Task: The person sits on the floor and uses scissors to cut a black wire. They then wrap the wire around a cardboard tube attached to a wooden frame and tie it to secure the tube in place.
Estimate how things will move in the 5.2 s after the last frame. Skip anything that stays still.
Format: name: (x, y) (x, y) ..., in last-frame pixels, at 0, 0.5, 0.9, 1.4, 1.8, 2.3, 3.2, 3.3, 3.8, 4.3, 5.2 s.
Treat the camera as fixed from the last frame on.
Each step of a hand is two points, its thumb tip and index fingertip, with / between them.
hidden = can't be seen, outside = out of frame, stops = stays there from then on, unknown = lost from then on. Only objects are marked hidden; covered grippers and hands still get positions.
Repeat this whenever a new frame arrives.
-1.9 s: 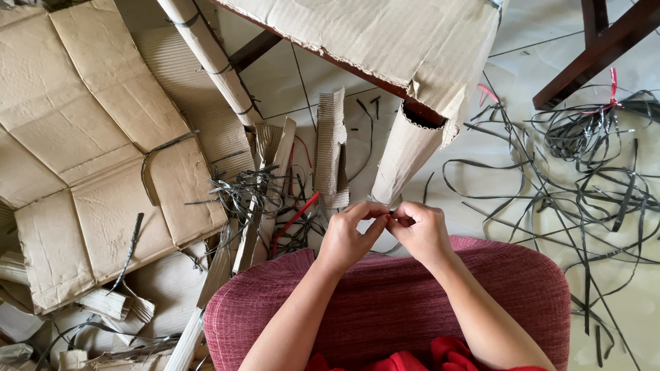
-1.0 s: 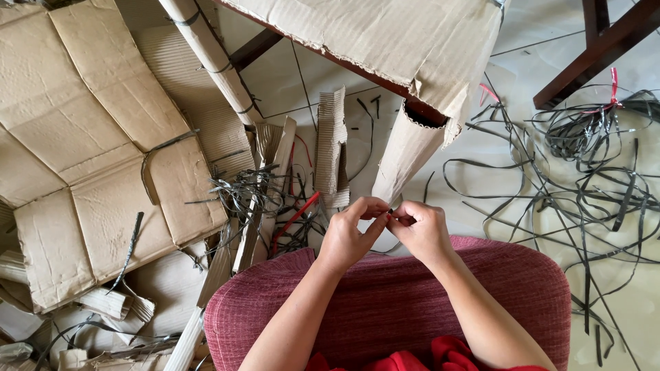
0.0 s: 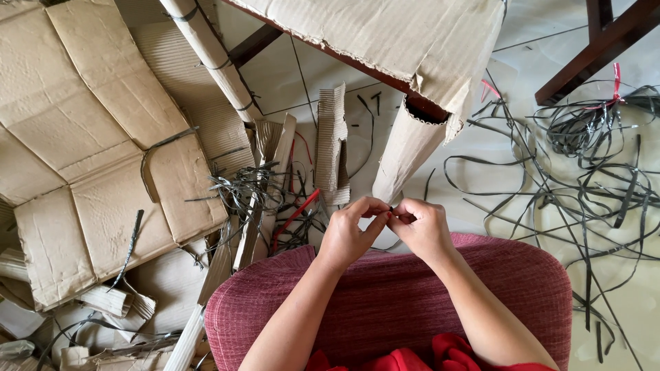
black plastic tie strip: (392, 209) (390, 211) (385, 214) (384, 225) (385, 225) (379, 213) (379, 213) (386, 207) (383, 203) (395, 211) (410, 209)
left hand: (388, 214)/(387, 208) (389, 222)/(384, 214) (383, 215)/(382, 212) (384, 216)/(382, 214) (387, 218)/(386, 216) (343, 186)/(346, 185) (333, 181)/(340, 191) (379, 214)/(362, 194) (381, 216)/(380, 215) (392, 224)/(393, 221) (410, 201)/(407, 203)
right hand: (387, 214)/(393, 217) (387, 219)/(391, 222) (386, 229)/(388, 220) (386, 218)/(387, 210) (387, 219)/(388, 218) (419, 195)/(421, 193) (408, 198)/(411, 214) (426, 184)/(422, 207) (427, 204)/(431, 207) (400, 202)/(402, 216) (407, 224)/(404, 225)

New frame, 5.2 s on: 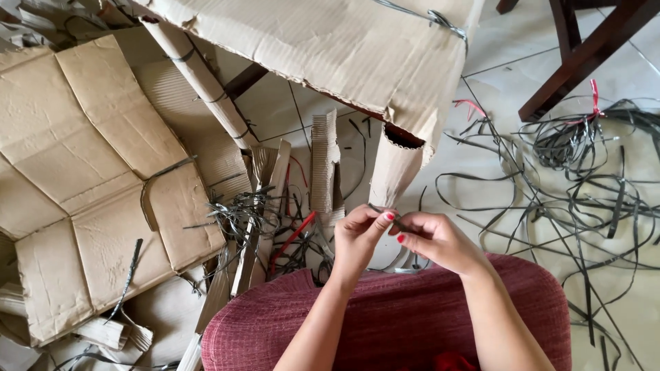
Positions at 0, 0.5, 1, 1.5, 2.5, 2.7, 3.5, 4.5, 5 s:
black plastic tie strip: (398, 222) (404, 212) (451, 199) (501, 150) (465, 140) (456, 140) (363, 161) (411, 171) (409, 172)
left hand: (396, 214)/(394, 217) (364, 205)/(362, 216) (349, 206)/(348, 196) (334, 199)/(336, 190) (350, 172)/(333, 149) (353, 173)/(339, 151) (350, 169)/(351, 160) (394, 182)/(396, 178) (397, 167)/(395, 163)
right hand: (396, 237)/(393, 238) (439, 227)/(433, 208) (497, 193)/(497, 184) (511, 165)/(519, 155) (476, 148)/(474, 146) (463, 150)/(463, 147) (423, 168)/(418, 170) (426, 171)/(423, 174) (417, 168)/(417, 177)

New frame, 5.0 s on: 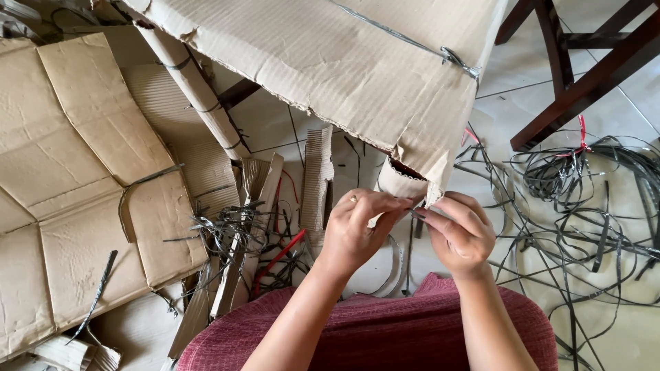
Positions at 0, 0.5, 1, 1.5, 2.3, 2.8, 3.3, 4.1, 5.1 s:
black plastic tie strip: (415, 208) (411, 201) (415, 199) (409, 200) (392, 200) (399, 204) (398, 199) (403, 201) (413, 211)
left hand: (404, 204)/(402, 200) (400, 198)/(408, 173) (408, 210)/(409, 205) (398, 198)/(397, 204) (380, 207)/(377, 202) (400, 208)/(395, 211) (385, 196)/(383, 201) (388, 196)/(389, 205) (406, 198)/(399, 202)
right hand: (422, 203)/(422, 213) (414, 204)/(416, 217) (411, 199)/(415, 213) (412, 201)/(410, 214) (412, 198)/(411, 204) (406, 206)/(410, 208) (424, 186)/(431, 195) (427, 203)/(424, 215) (410, 216)/(416, 224)

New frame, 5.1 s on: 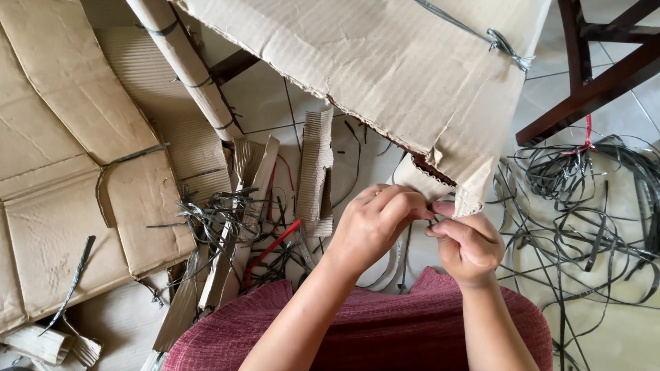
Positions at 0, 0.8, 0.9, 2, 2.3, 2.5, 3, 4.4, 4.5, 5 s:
black plastic tie strip: (431, 216) (425, 208) (424, 209) (429, 199) (429, 200) (430, 199) (430, 203) (416, 206) stops
left hand: (428, 204)/(421, 209) (417, 211)/(408, 195) (415, 210)/(409, 198) (424, 206)/(424, 188) (422, 203)/(424, 190) (421, 204)/(424, 190) (414, 207)/(421, 184) (421, 216)/(413, 210) (422, 216)/(419, 213) (407, 207)/(412, 214)
right hand: (425, 220)/(431, 228) (424, 214)/(429, 225) (424, 214)/(429, 226) (431, 205)/(432, 211) (431, 203)/(430, 215) (430, 205)/(428, 219) (434, 201)/(429, 212) (425, 212)/(426, 209) (428, 211)/(431, 207) (438, 202)/(448, 223)

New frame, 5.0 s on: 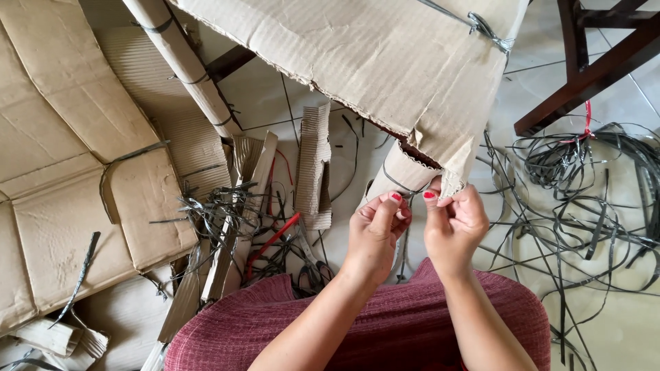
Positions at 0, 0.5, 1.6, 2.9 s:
black plastic tie strip: (411, 193) (409, 191) (401, 172) (401, 172)
black-handled scissors: (308, 255) (308, 255) (301, 262) (340, 257)
left hand: (399, 195)/(404, 203) (394, 207)/(394, 203) (375, 316)/(362, 323) (367, 350)/(391, 319)
right hand: (428, 189)/(438, 210) (426, 196)/(446, 209) (320, 276)/(317, 268) (360, 265)/(360, 263)

